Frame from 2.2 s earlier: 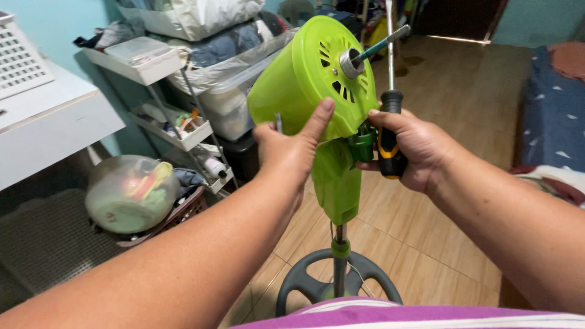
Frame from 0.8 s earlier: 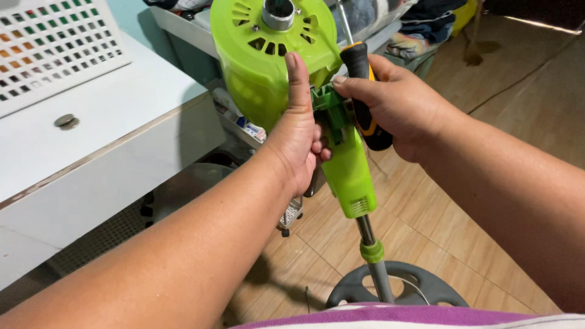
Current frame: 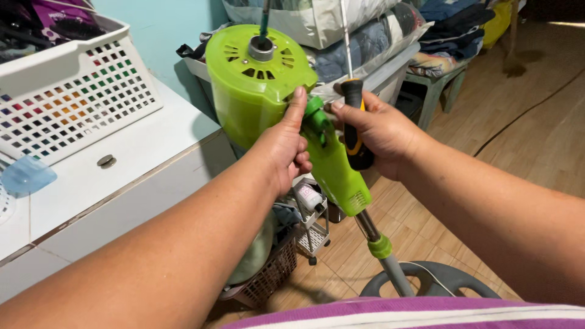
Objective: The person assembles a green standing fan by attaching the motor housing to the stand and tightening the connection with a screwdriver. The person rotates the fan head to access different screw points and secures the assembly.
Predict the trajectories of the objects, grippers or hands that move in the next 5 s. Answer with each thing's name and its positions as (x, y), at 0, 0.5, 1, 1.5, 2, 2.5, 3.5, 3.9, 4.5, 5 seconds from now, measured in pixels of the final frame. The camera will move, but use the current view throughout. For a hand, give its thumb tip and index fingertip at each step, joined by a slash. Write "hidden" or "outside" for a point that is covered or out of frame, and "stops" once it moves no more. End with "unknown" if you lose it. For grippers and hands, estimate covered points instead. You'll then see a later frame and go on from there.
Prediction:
green standing fan: (336, 169) (355, 172) (355, 175) (355, 175) (335, 165) (330, 159) (327, 157) (333, 158) (349, 167) (349, 167)
screwdriver with black and yellow handle: (352, 84) (405, 139) (421, 142) (373, 133) (369, 125) (367, 123) (356, 110) (361, 111) (377, 115) (393, 207)
short metal bolt: hidden (322, 118) (344, 142) (347, 146) (341, 134) (336, 128) (330, 121) hidden hidden hidden
left hand: (299, 88)/(312, 123) (333, 113)/(329, 117) (351, 133)/(347, 133) (342, 134)/(344, 139) (314, 86)/(305, 108) (303, 77)/(302, 102) (305, 80)/(322, 111) (335, 116)/(333, 138) (333, 125)/(336, 129) (336, 129)/(332, 131)
right hand: (335, 103)/(333, 102) (395, 164)/(386, 153) (408, 157)/(404, 163) (355, 149)/(356, 155) (351, 139)/(351, 145) (345, 134)/(342, 142) (336, 120)/(333, 128) (338, 116)/(333, 125) (357, 120)/(349, 123) (384, 229)/(384, 219)

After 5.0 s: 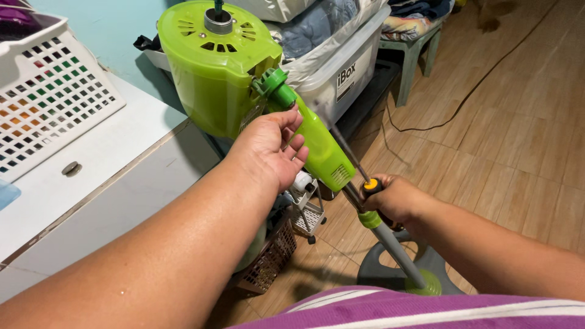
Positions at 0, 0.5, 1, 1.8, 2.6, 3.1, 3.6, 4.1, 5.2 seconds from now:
green standing fan: (320, 148) (320, 148) (320, 148) (316, 141) (310, 142) (312, 140) (313, 139) (310, 141) (310, 132)
screwdriver with black and yellow handle: (369, 183) (360, 181) (362, 176) (355, 172) (353, 174) (352, 175) (358, 172) (356, 169) (365, 164)
left hand: (295, 110)/(293, 113) (296, 116)/(292, 111) (297, 115)/(293, 114) (236, 60)/(223, 97) (186, 47)/(217, 92) (230, 41)/(198, 6) (231, 19)/outside (222, 13)/(214, 1) (214, 1)/(205, 1)
right hand: (363, 207)/(362, 196) (358, 204)/(352, 191) (356, 198)/(355, 189) (345, 189)/(350, 179) (343, 188)/(350, 184) (342, 189)/(349, 180) (346, 187)/(349, 181) (349, 183)/(356, 176) (359, 183)/(370, 169)

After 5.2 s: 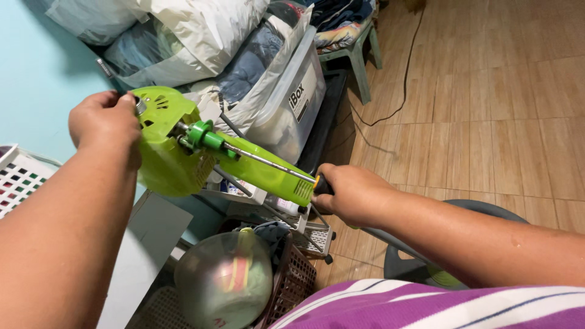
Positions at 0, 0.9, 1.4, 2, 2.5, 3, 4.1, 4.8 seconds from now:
green standing fan: (261, 170) (263, 171) (271, 159) (276, 156) (272, 156) (272, 156) (276, 158) (338, 190)
screwdriver with black and yellow handle: (315, 182) (318, 170) (329, 158) (339, 147) (333, 138) (330, 137) (351, 127) (454, 197)
left hand: (132, 96)/(126, 98) (139, 94)/(131, 94) (133, 69)/(121, 71) (147, 52)/(137, 56) (144, 55)/(132, 57) (147, 63)/(133, 65) (141, 48)/(133, 53) (211, 45)/(202, 37)
right hand: (315, 201)/(323, 184) (308, 183)/(323, 177) (317, 168)/(330, 169) (331, 162)/(337, 146) (320, 149)/(328, 140) (316, 147)/(323, 138) (337, 144)/(341, 123) (451, 213)/(435, 191)

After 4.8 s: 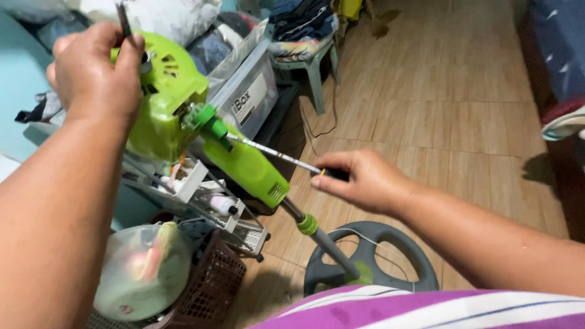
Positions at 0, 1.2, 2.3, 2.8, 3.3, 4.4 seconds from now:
green standing fan: (249, 168) (340, 189) (334, 192) (338, 193) (338, 193) (334, 191)
screwdriver with black and yellow handle: (322, 172) (433, 225) (445, 230) (430, 234) stops
left hand: (135, 44)/(129, 36) (203, 113)/(257, 112) (203, 138)/(261, 106) (205, 141)/(262, 103) (227, 130)/(271, 106) (261, 132)/(281, 112)
right hand: (314, 181)/(313, 168) (428, 238)/(414, 220) (441, 245)/(422, 229) (426, 247)/(414, 237) (420, 246)/(411, 241) (426, 249)/(411, 238)

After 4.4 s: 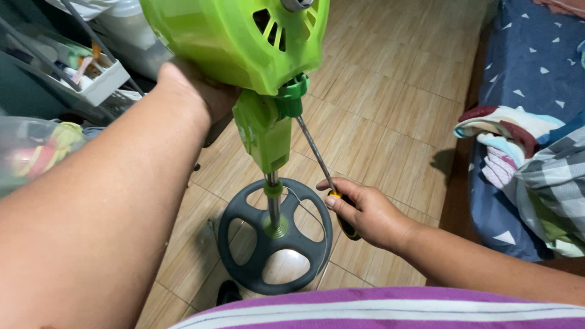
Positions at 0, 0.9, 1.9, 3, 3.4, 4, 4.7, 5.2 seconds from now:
green standing fan: (264, 133) (274, 138) (263, 116) (152, 52) (153, 48) (149, 46) stops
screwdriver with black and yellow handle: (334, 193) (331, 193) (326, 170) (180, 68) (162, 48) (162, 28) (156, 22) (158, 18)
left hand: (201, 42)/(230, 30) (286, 44)/(146, 37) outside outside outside outside outside outside
right hand: (327, 202)/(319, 192) (324, 201)/(316, 191) (321, 171)/(306, 156) (171, 66)/(164, 62) (148, 44)/(149, 42) (141, 28)/(157, 17) (138, 24)/(148, 11) (148, 15)/(154, 12)

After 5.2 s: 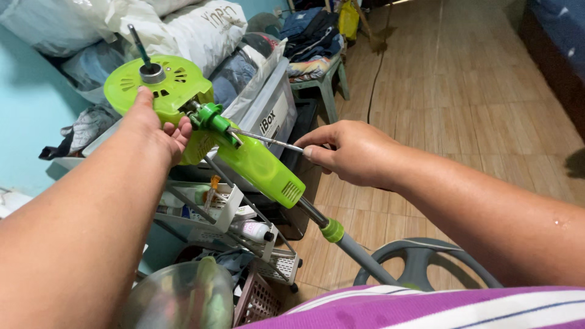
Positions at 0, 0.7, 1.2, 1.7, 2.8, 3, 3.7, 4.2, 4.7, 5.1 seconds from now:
green standing fan: (261, 168) (265, 171) (265, 169) (265, 168) (264, 172) (265, 174) (289, 175) (289, 174) (294, 165) (299, 166)
screwdriver with black and yellow handle: (306, 152) (311, 157) (316, 162) (315, 159) (311, 155) (309, 158) (284, 58) (212, 22) (214, 12) (214, 8)
left hand: (142, 85)/(163, 115) (146, 85)/(161, 112) (146, 81)/(160, 111) (145, 84)/(159, 113) (191, 104)/(198, 112) (191, 105)/(201, 111) (217, 108)/(204, 126) (241, 112)/(183, 139) (250, 96)/(211, 124) (260, 92)/(209, 118)
right hand: (302, 153)/(297, 146) (311, 160)/(304, 153) (311, 155)/(298, 165) (308, 165)/(296, 158) (303, 168)/(286, 148) (301, 167)/(283, 152) (263, 69)/(269, 70) (197, 44)/(204, 42) (189, 28)/(197, 27) (198, 24)/(211, 27)

